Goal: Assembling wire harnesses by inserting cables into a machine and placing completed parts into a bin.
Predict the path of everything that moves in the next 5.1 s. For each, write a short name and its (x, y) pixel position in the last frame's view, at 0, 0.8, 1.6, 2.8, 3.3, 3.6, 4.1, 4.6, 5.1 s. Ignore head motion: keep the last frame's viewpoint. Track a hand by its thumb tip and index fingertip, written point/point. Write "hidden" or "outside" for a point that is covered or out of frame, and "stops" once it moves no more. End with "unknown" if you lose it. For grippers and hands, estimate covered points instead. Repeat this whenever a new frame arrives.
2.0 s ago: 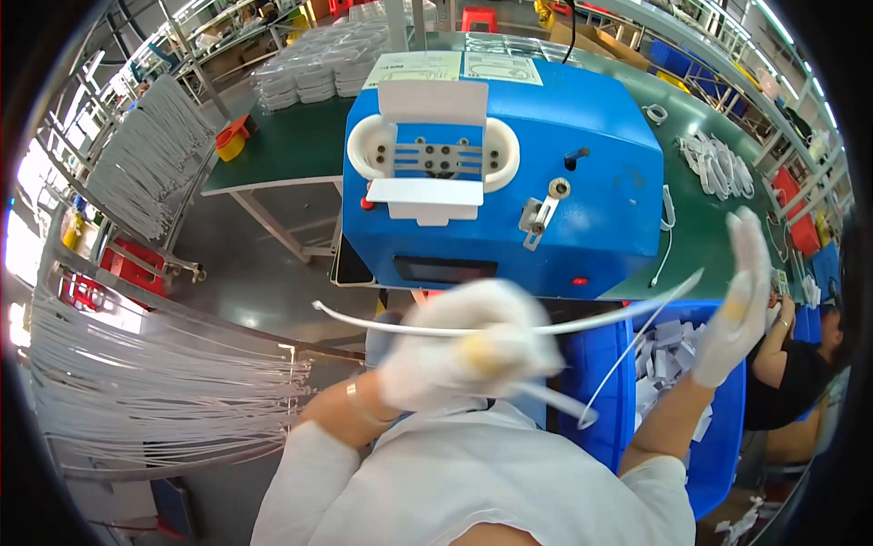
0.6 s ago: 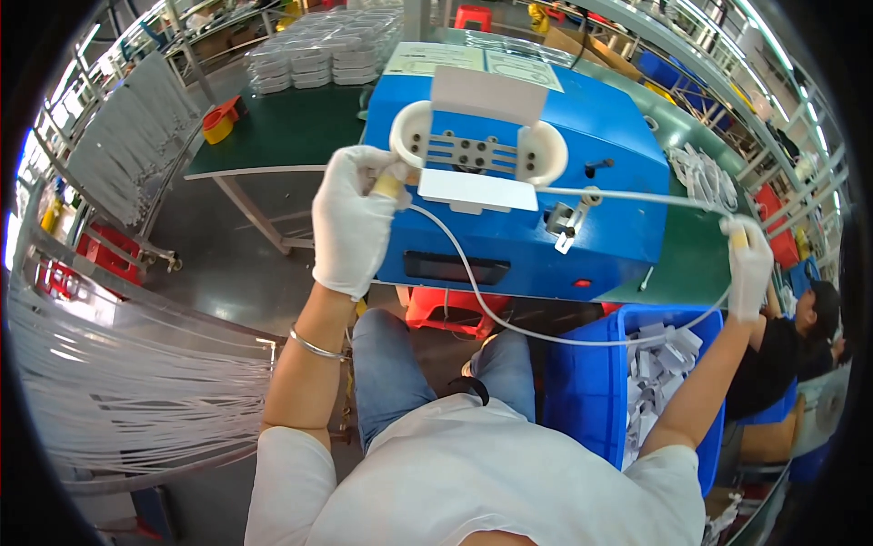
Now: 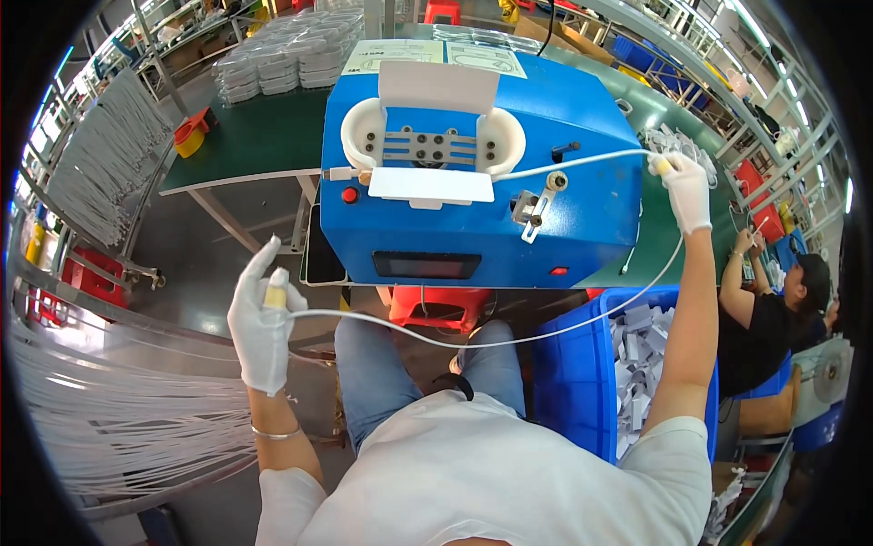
white cable: (532, 339) (644, 316) (612, 212) (511, 129) (426, 103) (478, 107) (427, 100) stops
white paper sleeve: (435, 139) (435, 139) (435, 139) (435, 139) (432, 162) (440, 162) (438, 164) stops
left hand: (282, 270)/(276, 245) (422, 356)/(428, 339) (446, 385)/(451, 368) (431, 70)/(450, 72) (353, 110)/(378, 82) (394, 105)/(410, 88) (403, 122)/(412, 92) (403, 111)/(409, 88) (367, 102)/(361, 74)
right hand: (660, 162)/(654, 165) (675, 216)/(670, 226) (639, 227)/(636, 241) (484, 45)/(481, 26) (488, 122)/(476, 103) (459, 69)/(453, 83) (463, 104)/(450, 92) (473, 108)/(457, 94) (452, 86)/(456, 89)

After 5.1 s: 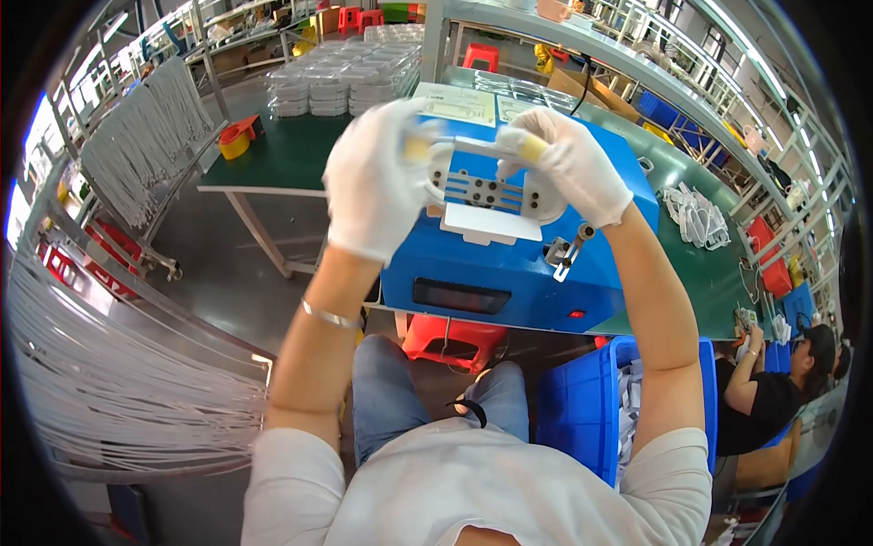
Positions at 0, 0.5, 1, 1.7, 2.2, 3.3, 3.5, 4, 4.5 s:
white cable: (491, 150) (479, 172) (672, 212) (683, 283) stops
white paper sleeve: (488, 205) (488, 207) (651, 202) (692, 286) stops
white paper sleeve: hidden hidden hidden hidden (669, 374) (499, 184) (497, 184) stops
left hand: (437, 143)/(434, 118) (431, 233)/(443, 236) (485, 345)/(450, 220) (439, 283)/(416, 228) (540, 321)/(534, 297) (416, 159)/(420, 149) (437, 221)/(439, 229) (321, 249)/(317, 240) (163, 276)/(153, 268)
right hand: (510, 140)/(510, 143) (517, 180)/(501, 157) (689, 229)/(679, 226) (628, 417)/(630, 417) (689, 375)/(690, 370) (561, 180)/(547, 167) (552, 162)/(550, 143) (586, 152)/(583, 122) (483, 290)/(481, 243)

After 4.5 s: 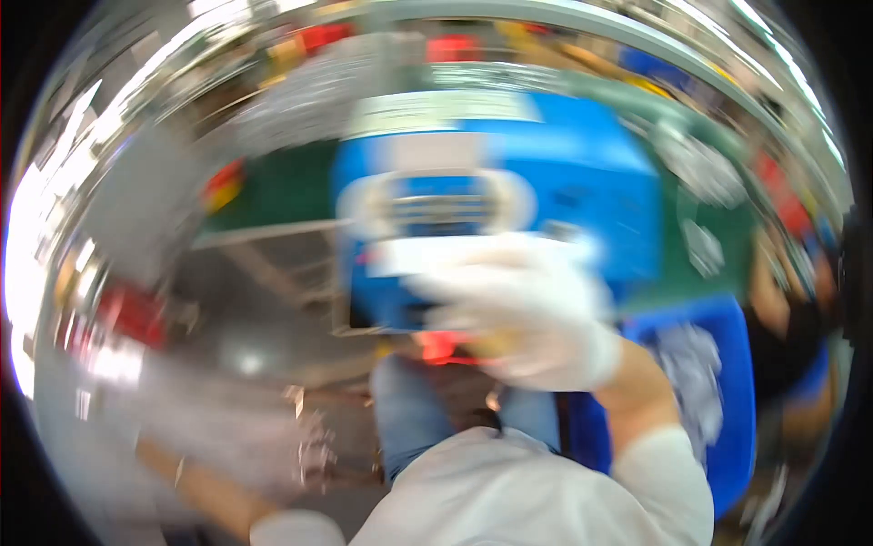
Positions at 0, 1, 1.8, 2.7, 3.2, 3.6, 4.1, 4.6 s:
white cable: hidden (471, 403) (633, 315) (533, 348) (586, 372) (609, 359) (694, 341) (648, 246)
left hand: (184, 324)/(173, 319) (347, 381)/(352, 358) (472, 374)/(471, 385) (385, 221)/(383, 224) (386, 235)/(369, 213) (387, 351)/(385, 317) (520, 424)/(533, 394) (505, 422)/(513, 400)
right hand: (453, 328)/(434, 286) (489, 358)/(462, 361) (511, 397)/(501, 363) (646, 290)/(650, 291) (675, 188)/(676, 187) (702, 209)/(699, 212) (714, 248)/(712, 255) (655, 251)/(652, 261)

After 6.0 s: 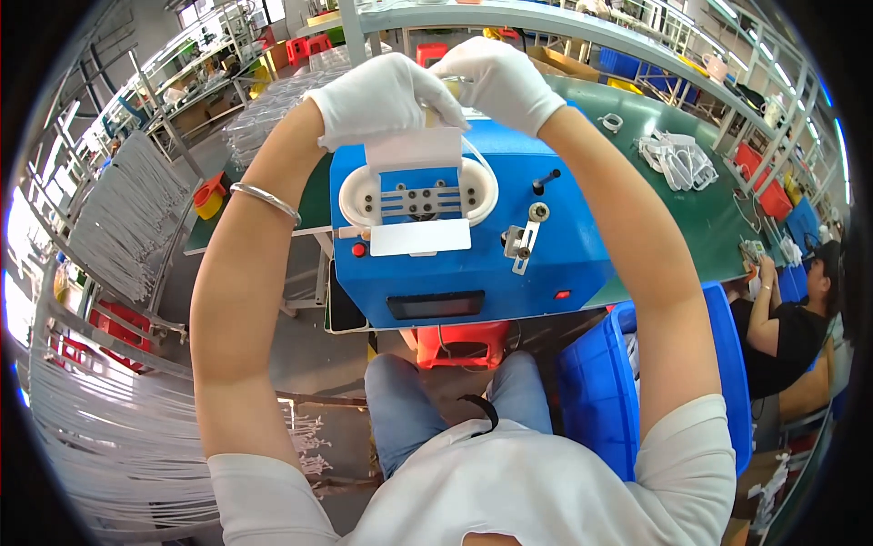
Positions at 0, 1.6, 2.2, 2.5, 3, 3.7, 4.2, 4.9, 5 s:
white paper sleeve: (417, 195) (422, 217) (421, 216) (421, 216) (420, 214) (528, 130) (677, 215) stops
white cable: (483, 171) (428, 151) (429, 168) (416, 173) (407, 177) (556, 128) (664, 218) stops
white paper sleeve: hidden hidden hidden hidden hidden hidden (669, 326) (654, 351) (658, 355)
left hand: (416, 126)/(447, 120) (389, 163)/(393, 143) (339, 183)/(330, 158) (342, 223)/(338, 189) (425, 248)/(425, 203) (391, 328)/(345, 227) (406, 312)/(365, 256) (427, 308)/(397, 257) (422, 308)/(395, 258)
right hand: (444, 84)/(433, 74) (449, 158)/(431, 150) (449, 130)/(434, 138) (440, 171)/(428, 155) (443, 176)/(433, 168) (584, 132)/(577, 132) (667, 340)/(664, 334) (672, 347)/(671, 345) (680, 353)/(679, 352)

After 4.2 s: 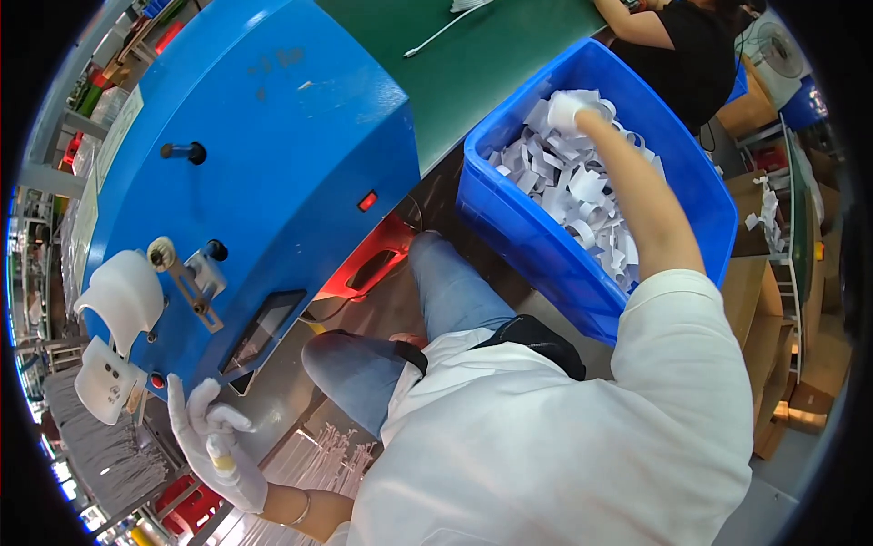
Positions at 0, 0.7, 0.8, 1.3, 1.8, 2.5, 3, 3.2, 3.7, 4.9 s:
white paper sleeve: (562, 112) (560, 153) (568, 154) (586, 133) (403, 69) (85, 400) (102, 368) (105, 367) (107, 351) (95, 410)
left hand: (211, 434)/(171, 373) (221, 411)/(181, 357) (220, 409)/(182, 357) (227, 415)/(191, 353) (411, 343)/(383, 324) (80, 386)/(57, 372) (103, 371)/(94, 359) (89, 382)/(102, 343) (165, 348)/(183, 312) outside
right hand: (569, 128)/(562, 123) (580, 138)/(576, 135) (594, 139)/(592, 139) (611, 116)/(608, 118) (458, 29)/(436, 46) (107, 255)/(108, 226) (113, 271)/(115, 241) (109, 274)/(115, 251) (74, 296)/(76, 272) (282, 306)/(286, 303)

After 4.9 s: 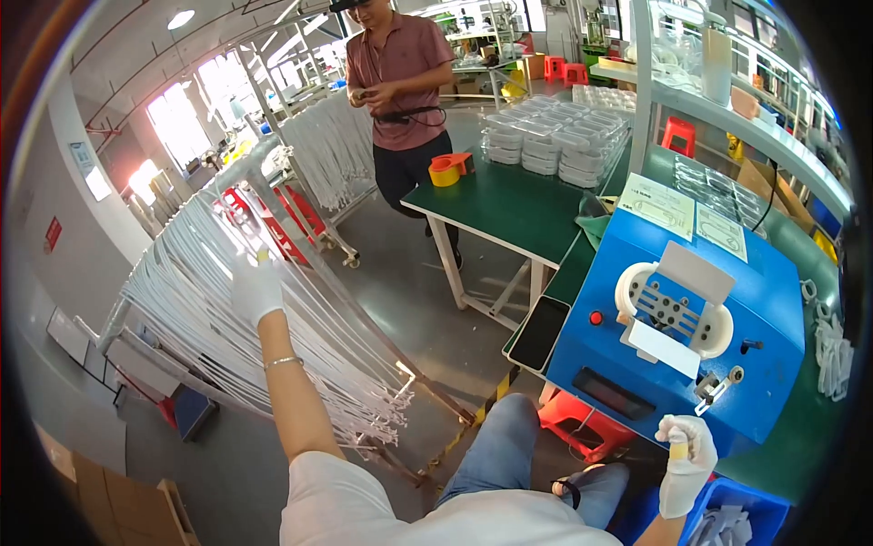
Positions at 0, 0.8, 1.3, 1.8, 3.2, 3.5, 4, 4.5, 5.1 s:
white cable: (256, 257) (536, 396) (634, 439) (688, 425) (656, 484) (671, 500) (680, 501) (722, 523) (757, 412)
left hand: (263, 247)/(254, 254) (567, 453)/(566, 464) (599, 455)/(627, 402) (527, 385)/(549, 404) (614, 293)/(608, 283) (602, 312)/(596, 287) (563, 408)/(572, 382) (588, 499)/(613, 481) (570, 500)/(590, 486)
right hand: (676, 426)/(671, 426) (559, 415)/(564, 380) (691, 453)/(682, 447) unknown

